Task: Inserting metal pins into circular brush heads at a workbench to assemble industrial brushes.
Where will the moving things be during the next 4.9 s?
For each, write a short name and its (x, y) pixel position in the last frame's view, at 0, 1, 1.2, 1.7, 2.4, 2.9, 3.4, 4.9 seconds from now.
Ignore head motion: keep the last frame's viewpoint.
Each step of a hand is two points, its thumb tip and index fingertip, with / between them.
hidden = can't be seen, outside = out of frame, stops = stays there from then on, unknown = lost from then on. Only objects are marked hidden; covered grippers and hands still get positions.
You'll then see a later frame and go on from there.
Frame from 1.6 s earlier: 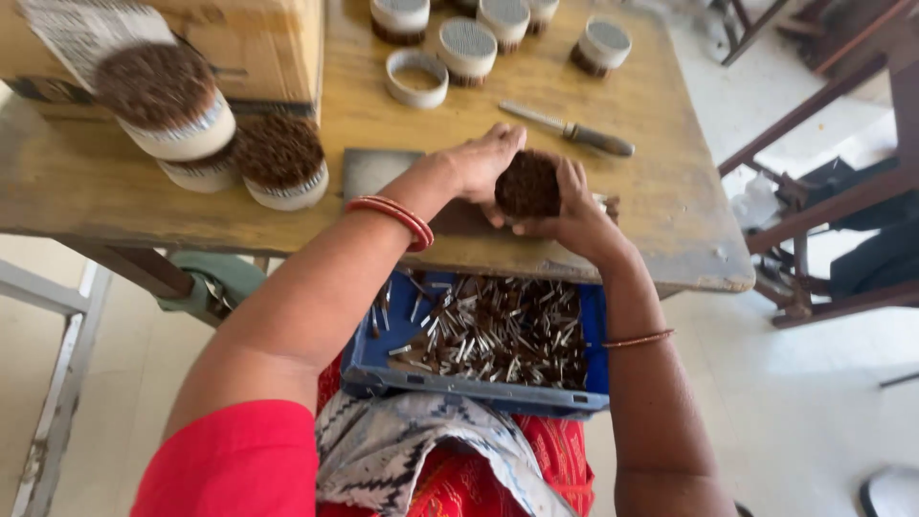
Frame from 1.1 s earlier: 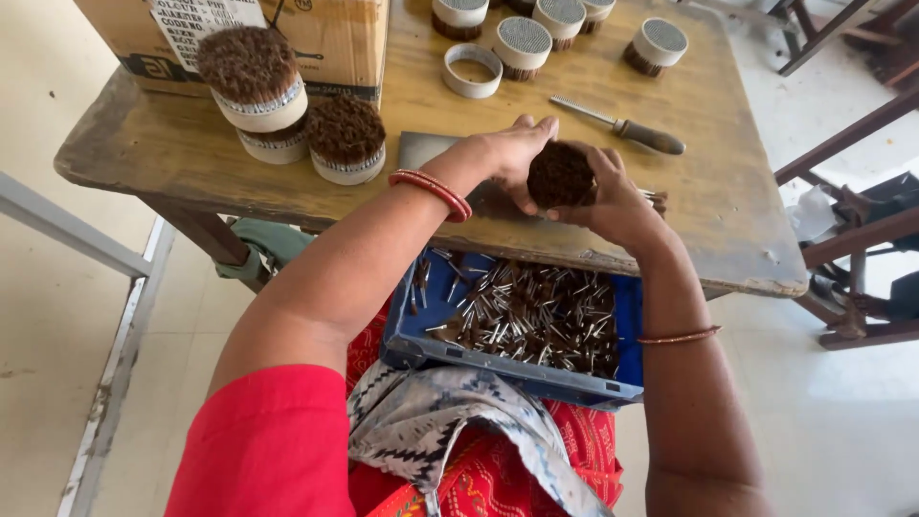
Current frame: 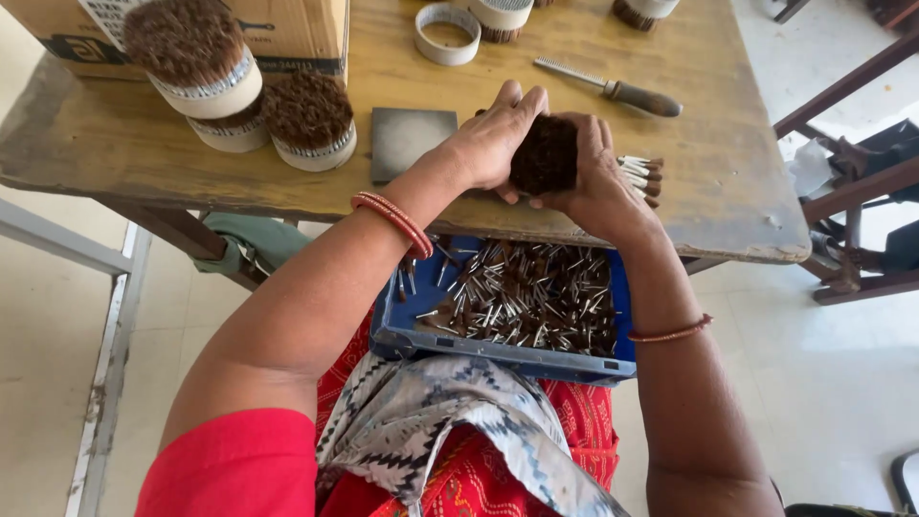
round brown bristle bundle in white ring: (544, 155) (564, 171) (554, 164) (455, 114) (474, 84) (462, 142) (474, 151) (454, 153)
left hand: (504, 195)/(541, 112) (529, 217)/(554, 128) (521, 208)/(546, 121) (485, 162)/(444, 80) (510, 180)/(484, 53) (482, 181)/(456, 128) (492, 196)/(458, 91) (437, 152)/(352, 59)
right hand: (529, 208)/(553, 119) (536, 210)/(571, 133) (549, 208)/(570, 135) (531, 270)/(502, 248) (503, 238)/(508, 220) (507, 239)/(510, 235) (526, 242)/(534, 223) (459, 232)/(458, 200)

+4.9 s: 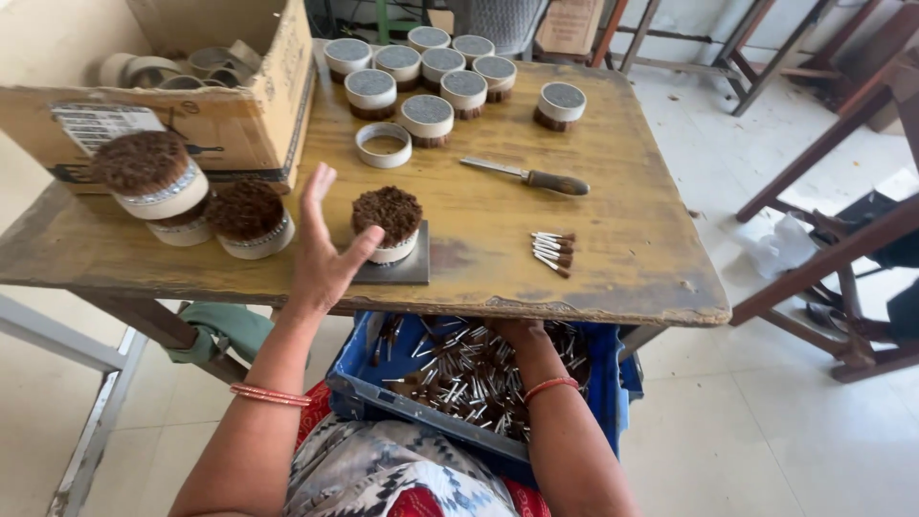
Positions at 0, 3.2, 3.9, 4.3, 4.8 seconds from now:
round brown bristle bundle in white ring: (388, 224) hidden (365, 246) (367, 253) (344, 238)
right hand: (427, 296)/(427, 269) (450, 298)/(457, 276) (442, 290)/(450, 273) (442, 302)/(450, 285) (452, 298)/(460, 283)

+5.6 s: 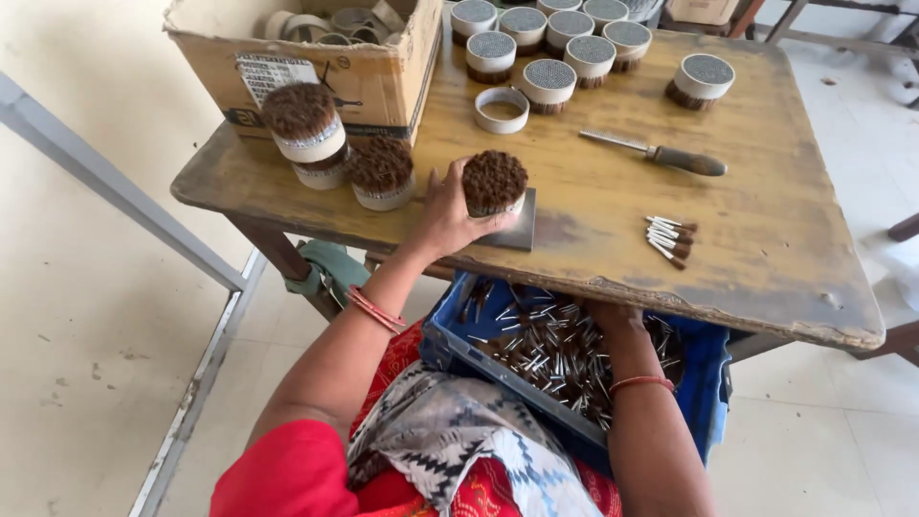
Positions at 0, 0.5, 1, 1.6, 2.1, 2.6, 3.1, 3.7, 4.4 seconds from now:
round brown bristle bundle in white ring: (494, 187) (485, 133) (502, 180) (487, 201) (478, 170) (487, 183) (475, 119) (505, 169) (488, 139)
left hand: (511, 209)/(470, 134) (495, 171)/(468, 100) (517, 228)/(493, 144) (511, 240)/(488, 155) (499, 218)/(456, 130) (508, 215)/(475, 139) (510, 190)/(486, 115) (518, 229)/(497, 144) (515, 204)/(487, 120)
right hand: (569, 267)/(578, 259) (568, 265)/(575, 256) (567, 251)/(575, 243) (575, 240)/(585, 227) (574, 248)/(587, 226) (571, 250)/(579, 240) (573, 256)/(583, 251) (574, 246)/(584, 239) (579, 242)/(592, 221)

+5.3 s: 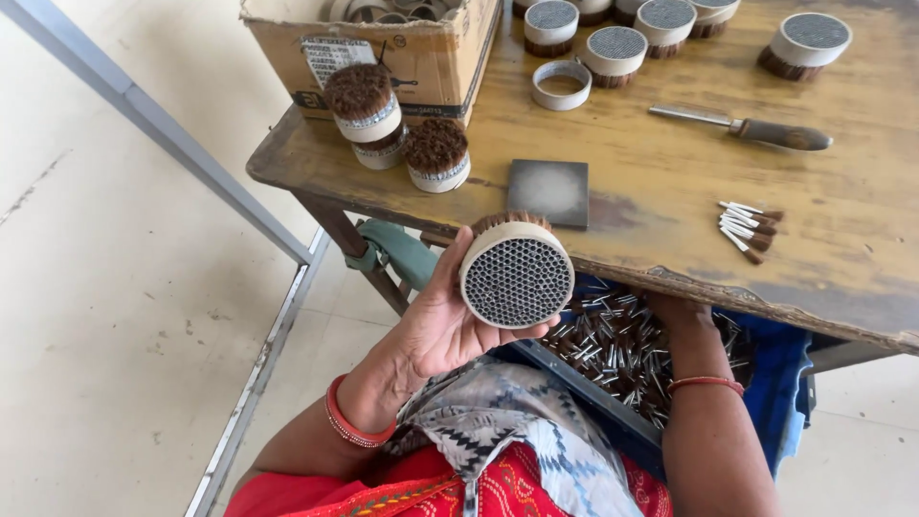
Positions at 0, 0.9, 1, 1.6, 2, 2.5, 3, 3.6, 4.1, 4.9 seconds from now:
round brown bristle bundle in white ring: (515, 270) (435, 118) (430, 109) (434, 94) (434, 94) (432, 118) (426, 131) stops
empty white ring: (561, 85) (561, 85) (561, 85) (629, 118) (622, 209) (622, 209) (622, 209) (625, 220) (655, 221) (655, 221)
square grey metal plate: (549, 194) (549, 194) (549, 194) (549, 194) (549, 194) (549, 194) (513, 187) (530, 202) stops
left hand: (458, 229)/(539, 246) (463, 137)/(411, 75) (471, 144)/(420, 76) (624, 152)/(600, 136) (484, 116)/(409, 54) (449, 154)/(402, 88) (588, 243)/(576, 140) (623, 259)/(614, 154) (704, 368)/(720, 352) (647, 323)/(644, 287)

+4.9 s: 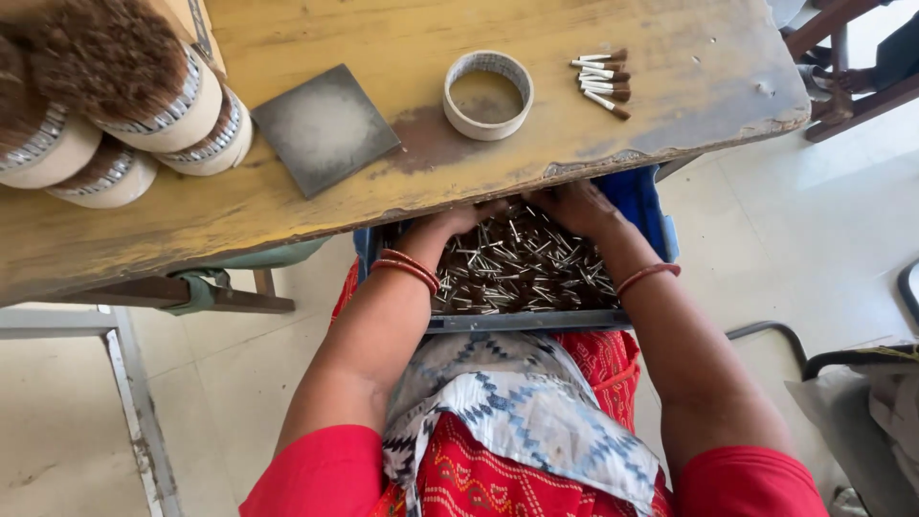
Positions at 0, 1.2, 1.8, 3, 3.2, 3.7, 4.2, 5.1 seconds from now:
handful of bristle-tipped metal pins: hidden (542, 232) (539, 223) (521, 256) (541, 218) (528, 253) (537, 218) (530, 227)
left hand: (502, 206)/(483, 169) (536, 266)/(537, 236) (542, 239)/(539, 221) (539, 209)/(544, 219) (541, 235)/(535, 224) (548, 212)/(554, 226) (533, 240)/(537, 228) (530, 247)/(530, 228)
right hand: (526, 197)/(528, 176) (546, 248)/(568, 200) (564, 228)/(569, 222) (561, 236)/(558, 222) (557, 231)/(566, 207) (570, 234)/(566, 221) (561, 245)/(551, 226) (549, 247)/(540, 224)

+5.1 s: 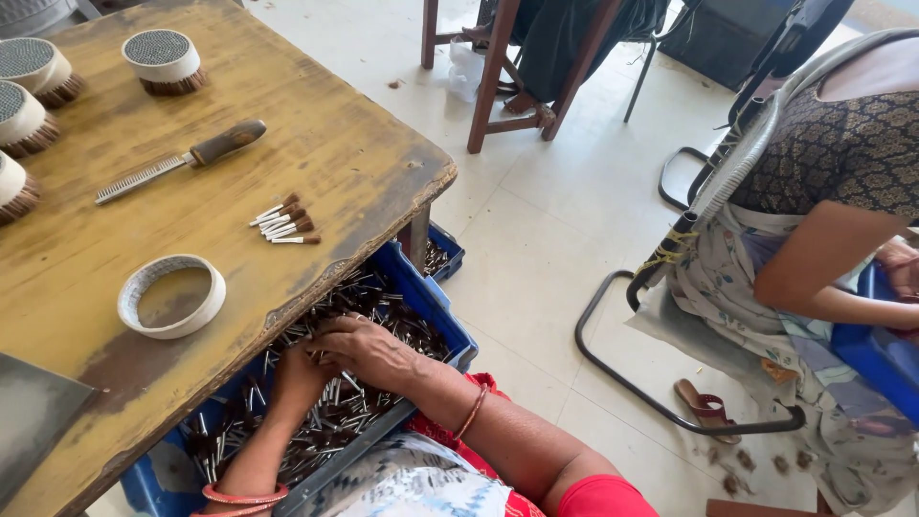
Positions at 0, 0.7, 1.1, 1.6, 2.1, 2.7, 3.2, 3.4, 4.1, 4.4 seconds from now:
handful of bristle-tipped metal pins: (319, 349) (309, 347) (328, 366) (303, 368) (319, 340) (302, 373) (328, 345) (325, 348) (304, 364) (285, 350)
left hand: (342, 360)/(336, 343) (342, 355)/(329, 341) (329, 340)/(337, 336) (321, 323)/(331, 325) (344, 340)/(340, 329) (314, 330)/(335, 326) (353, 362)/(330, 319) (355, 361)/(333, 325) (323, 358)/(319, 338) (304, 357)/(304, 342)
right hand: (330, 362)/(307, 349) (310, 340)/(306, 321) (324, 343)/(309, 338) (316, 391)/(286, 389) (316, 345)/(312, 331) (312, 352)/(302, 342) (334, 326)/(328, 323) (334, 329)/(328, 323) (317, 373)/(290, 366) (315, 363)/(300, 343)

